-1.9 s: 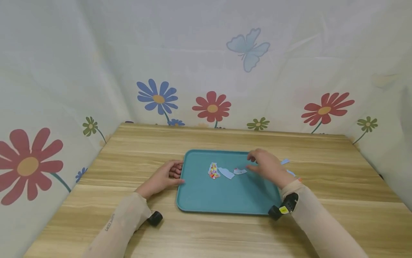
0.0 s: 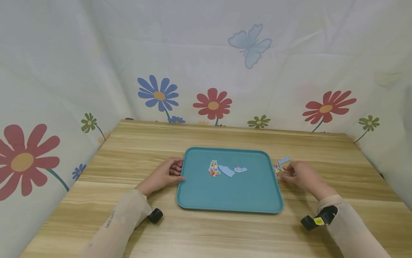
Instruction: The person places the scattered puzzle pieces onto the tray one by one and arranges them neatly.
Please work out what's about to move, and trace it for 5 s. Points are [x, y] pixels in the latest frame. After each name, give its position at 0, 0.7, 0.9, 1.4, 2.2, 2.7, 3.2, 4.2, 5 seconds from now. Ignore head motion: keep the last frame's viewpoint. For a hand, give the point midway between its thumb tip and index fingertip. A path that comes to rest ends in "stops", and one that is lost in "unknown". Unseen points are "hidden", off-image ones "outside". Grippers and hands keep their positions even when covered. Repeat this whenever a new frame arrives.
orange puzzle piece with pale blue edge: [283, 178] [285, 177] [286, 176] [286, 175] [284, 169] [270, 170] [258, 170] [251, 173] [252, 174]
right hand: [278, 174] [279, 178] [279, 177] [279, 178] [275, 169] [263, 168] [253, 169] [246, 172] [249, 166]

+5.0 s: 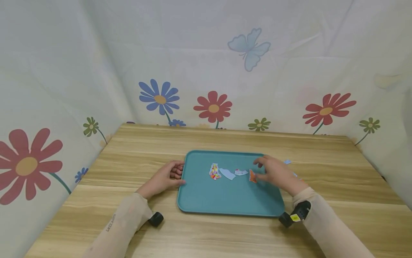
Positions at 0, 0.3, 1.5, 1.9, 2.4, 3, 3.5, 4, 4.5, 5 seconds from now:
long multicolored and blue puzzle piece: [294, 174] [292, 173] [284, 170] [284, 170] [283, 170] [283, 169] [284, 167] stops
right hand: [250, 169] [254, 166] [277, 166] [279, 169] [278, 171] [278, 171] [280, 170] [279, 171] [279, 171] [279, 167]

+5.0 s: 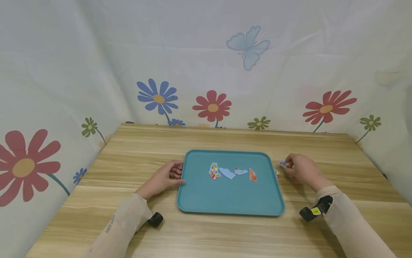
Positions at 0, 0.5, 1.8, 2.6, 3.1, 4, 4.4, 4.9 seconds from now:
long multicolored and blue puzzle piece: [285, 165] [280, 163] [259, 168] [258, 170] [261, 173] stops
right hand: [279, 166] [273, 164] [255, 169] [254, 170] [258, 167] [274, 163] [282, 166] [287, 171]

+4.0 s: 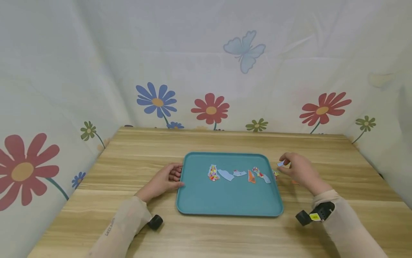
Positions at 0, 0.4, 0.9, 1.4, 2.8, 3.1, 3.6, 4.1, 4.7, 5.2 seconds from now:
small orange puzzle piece: [294, 181] [294, 181] [294, 181] [294, 181] [298, 180] [298, 180] [298, 180] [298, 177] [287, 172] [272, 173]
right hand: [272, 164] [280, 166] [285, 171] [289, 176] [289, 182] [289, 181] [290, 181] [289, 176] [279, 171] [264, 172]

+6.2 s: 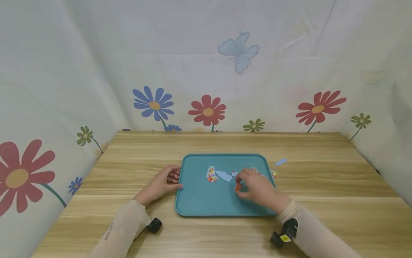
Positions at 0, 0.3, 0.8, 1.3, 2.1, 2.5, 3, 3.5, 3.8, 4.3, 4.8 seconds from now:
small orange puzzle piece: [238, 187] [234, 190] [231, 194] stops
right hand: [233, 186] [229, 189] [225, 193] [227, 188] [246, 167] [260, 161] [267, 164] [269, 170] [268, 173] stops

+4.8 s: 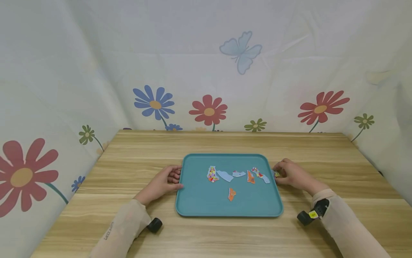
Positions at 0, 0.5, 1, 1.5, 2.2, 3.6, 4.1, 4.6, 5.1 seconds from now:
blue puzzle piece with yellow and red pattern: [275, 173] [275, 174] [280, 173] [278, 171] [267, 177] [244, 192] stops
right hand: [268, 174] [270, 175] [274, 174] [273, 172] [262, 177] [240, 191] [238, 193] [238, 191] [243, 182]

